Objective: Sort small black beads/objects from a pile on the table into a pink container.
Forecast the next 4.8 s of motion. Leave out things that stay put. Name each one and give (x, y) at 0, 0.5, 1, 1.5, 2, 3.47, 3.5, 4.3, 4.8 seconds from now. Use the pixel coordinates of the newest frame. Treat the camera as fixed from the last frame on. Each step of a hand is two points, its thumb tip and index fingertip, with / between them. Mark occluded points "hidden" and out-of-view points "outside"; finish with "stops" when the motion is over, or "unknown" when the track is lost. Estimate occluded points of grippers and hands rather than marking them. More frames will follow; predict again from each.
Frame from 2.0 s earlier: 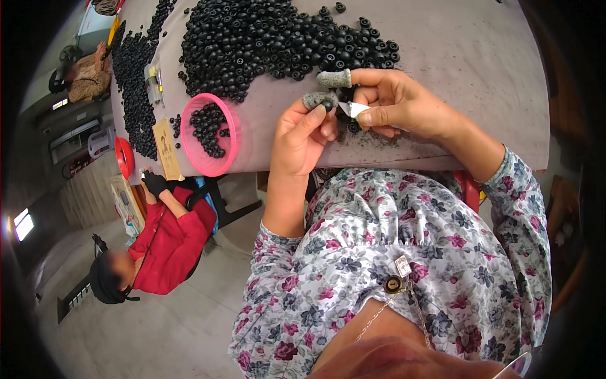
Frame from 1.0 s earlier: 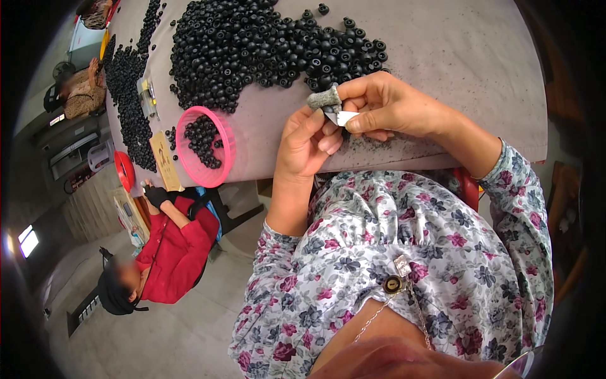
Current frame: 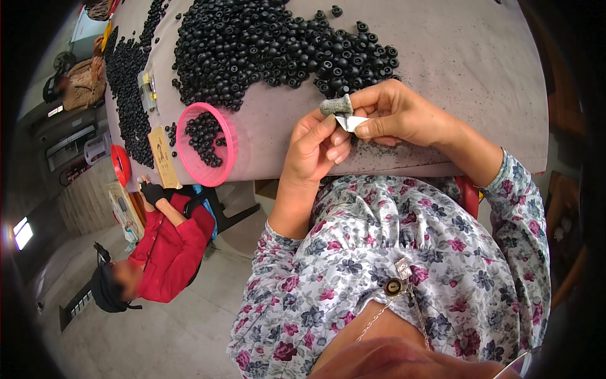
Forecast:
small white-handled knife: (354, 123) (356, 123) (356, 120) (360, 91) (362, 88) (355, 124) (355, 124) (355, 125) (355, 119)
black bead: (340, 117) (339, 115) (341, 117) (311, 118) hidden hidden hidden hidden hidden
left hand: (325, 116)/(342, 116) (323, 114)/(338, 109) (326, 116)/(343, 114) (305, 122)/(311, 115) (276, 124)/(283, 122) (309, 112)/(330, 119) (310, 113)/(331, 118) (316, 114)/(339, 114) (321, 113)/(346, 116)
right hand: (356, 132)/(339, 125) (357, 134)/(334, 119) (356, 131)/(335, 119) (359, 96)/(357, 99) (361, 93)/(358, 97) (358, 136)/(333, 113) (357, 136)/(333, 113) (357, 136)/(339, 123) (357, 131)/(341, 122)

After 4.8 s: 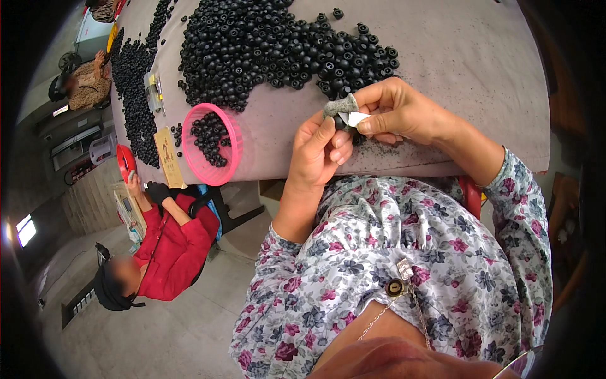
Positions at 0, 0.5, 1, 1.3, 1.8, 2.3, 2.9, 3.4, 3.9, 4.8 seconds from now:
small white-handled knife: (357, 119) (358, 128) (359, 128) (357, 123) (365, 92) (361, 96) (358, 121) (359, 127) stops
black bead: hidden hidden hidden hidden hidden (354, 137) (327, 113) (334, 116) (336, 118) (340, 122)
left hand: (324, 113)/(348, 116) (321, 117)/(342, 111) (324, 118)/(343, 111) (316, 123)/(337, 123) (312, 124)/(314, 125) (360, 144)/(346, 139) (313, 113)/(327, 109) (317, 113)/(332, 115) (317, 117)/(326, 126) (322, 120)/(339, 123)
right hand: (359, 131)/(343, 122) (360, 142)/(338, 122) (359, 139)/(340, 123) (360, 134)/(343, 122) (364, 100)/(348, 90) (360, 103)/(359, 104) (358, 135)/(338, 111) (360, 141)/(334, 108) (358, 141)/(331, 114) (361, 145)/(336, 123)

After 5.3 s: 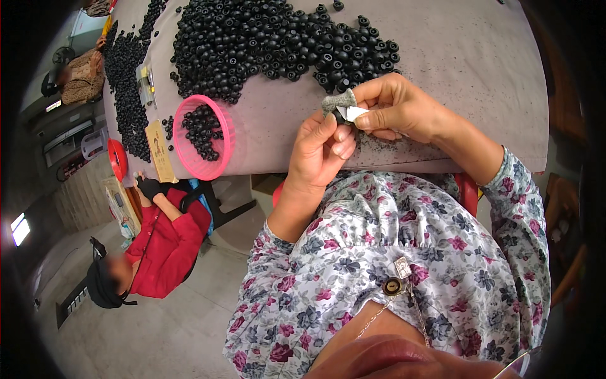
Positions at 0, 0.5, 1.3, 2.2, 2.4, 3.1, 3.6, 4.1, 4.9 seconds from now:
small white-handled knife: (355, 114) (356, 122) (360, 100) (361, 79) (359, 88) (356, 118) stops
black bead: (339, 116) (336, 114) (248, 108) hidden hidden hidden hidden hidden hidden
black bead: hidden hidden hidden (325, 83) (316, 89) (337, 106) (336, 107) (337, 110) (335, 112)
left hand: (324, 112)/(342, 117) (317, 113)/(333, 117) (225, 114)/(250, 114) (326, 88)/(316, 84) (319, 93)/(314, 93) (319, 101)/(339, 96) (315, 104)/(334, 105) (318, 110)/(336, 113) (318, 113)/(336, 113)
right hand: (357, 124)/(343, 118) (358, 135)/(332, 114) (360, 109)/(341, 99) (360, 87)/(349, 80) (357, 98)/(341, 83) (356, 132)/(335, 97) (358, 131)/(331, 106) (356, 127)/(333, 109) (359, 134)/(332, 113)

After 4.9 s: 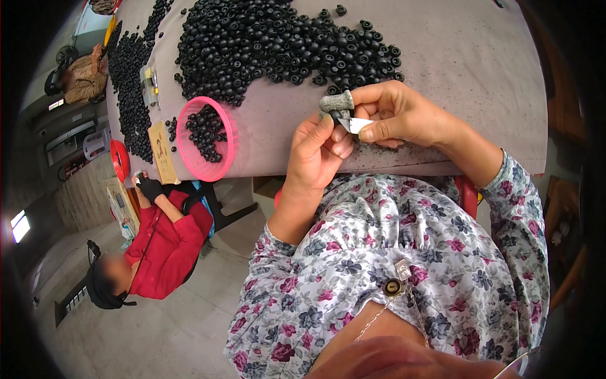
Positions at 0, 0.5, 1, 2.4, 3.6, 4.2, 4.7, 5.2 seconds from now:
small white-handled knife: (359, 125) (359, 123) (360, 122) (361, 91) (358, 121) (357, 115) (357, 123) (356, 115)
black bead: hidden hidden hidden (311, 94) (338, 114) (340, 118) (339, 117) (333, 121)
left hand: (320, 117)/(339, 117) (325, 118)/(341, 115) (330, 118)/(347, 112) (316, 98)/(314, 93) (320, 112)/(338, 109) (326, 116)/(345, 114) (322, 116)/(338, 115) (315, 121)/(329, 122)
right hand: (361, 137)/(335, 117) (361, 137)/(336, 116) (362, 132)/(342, 120) (361, 101)/(347, 92) (358, 132)/(335, 111) (359, 126)/(341, 116) (360, 135)/(335, 115) (361, 123)/(339, 112)

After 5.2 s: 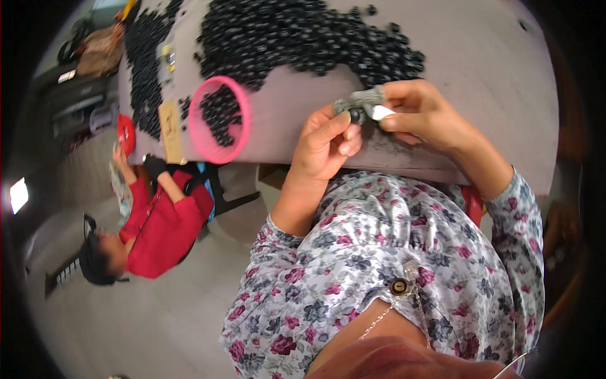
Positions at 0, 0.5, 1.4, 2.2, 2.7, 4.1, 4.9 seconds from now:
small white-handled knife: (381, 113) (396, 82) (388, 93) (384, 123) (383, 117) (388, 108) (392, 91)
black bead: hidden hidden (341, 100) (364, 114) (369, 120) (351, 114) hidden
left hand: (339, 113)/(352, 116) (315, 95)/(319, 97) (336, 99)/(344, 95) (349, 109)/(366, 110) (357, 116)/(371, 115) (331, 112)/(346, 111) (368, 121)/(352, 119)
right hand: (384, 121)/(363, 107) (396, 89)/(378, 74) (388, 104)/(369, 83) (385, 134)/(360, 111) (385, 129)/(365, 118) (387, 115)/(373, 111) (391, 96)/(390, 102)

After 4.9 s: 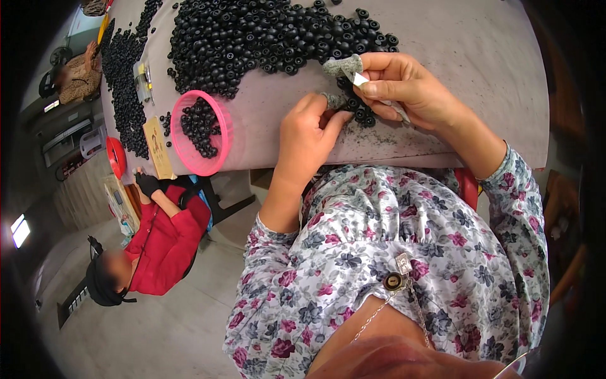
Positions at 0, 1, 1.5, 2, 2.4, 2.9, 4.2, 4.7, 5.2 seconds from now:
small white-handled knife: (361, 81) (355, 117) (353, 117) (353, 117) (353, 115) (353, 114) (356, 99) (353, 120) (355, 122)
black bead: (348, 107) (333, 106) (334, 109) (335, 111) (334, 111) (335, 109) (332, 115) (326, 114) (333, 117)
left hand: (345, 114)/(328, 114) (315, 101)/(332, 106) (314, 106)/(332, 113) (315, 108)/(335, 111) (316, 107)/(337, 106) (316, 104)/(334, 110) (318, 118)/(338, 108) (315, 118)/(330, 104) (319, 120)/(337, 107)
right hand: (361, 86)/(361, 92) (355, 131)/(326, 98) (355, 128)/(329, 107) (358, 131)/(335, 114) (356, 126)/(330, 110) (356, 128)/(331, 108) (358, 105)/(342, 104) (357, 131)/(330, 109) (358, 134)/(329, 112)

